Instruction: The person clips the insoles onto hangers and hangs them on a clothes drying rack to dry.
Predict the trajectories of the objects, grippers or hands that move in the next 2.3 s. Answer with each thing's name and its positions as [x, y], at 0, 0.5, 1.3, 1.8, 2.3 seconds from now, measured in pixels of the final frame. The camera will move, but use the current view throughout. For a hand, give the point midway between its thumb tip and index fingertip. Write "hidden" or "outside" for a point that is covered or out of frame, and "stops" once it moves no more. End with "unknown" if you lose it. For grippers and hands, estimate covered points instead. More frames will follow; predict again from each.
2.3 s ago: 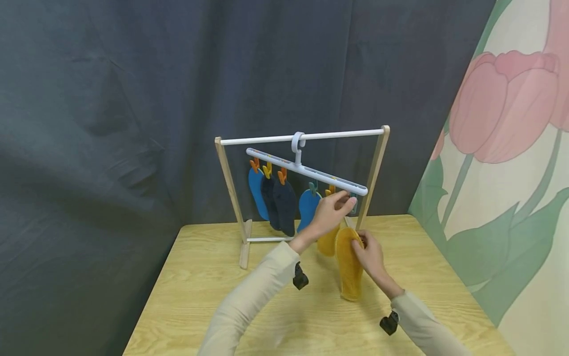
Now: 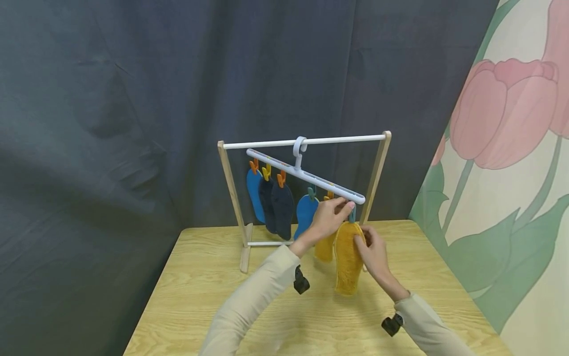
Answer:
yellow insole: [348, 258] [348, 257] [351, 254] [349, 252] [354, 248]

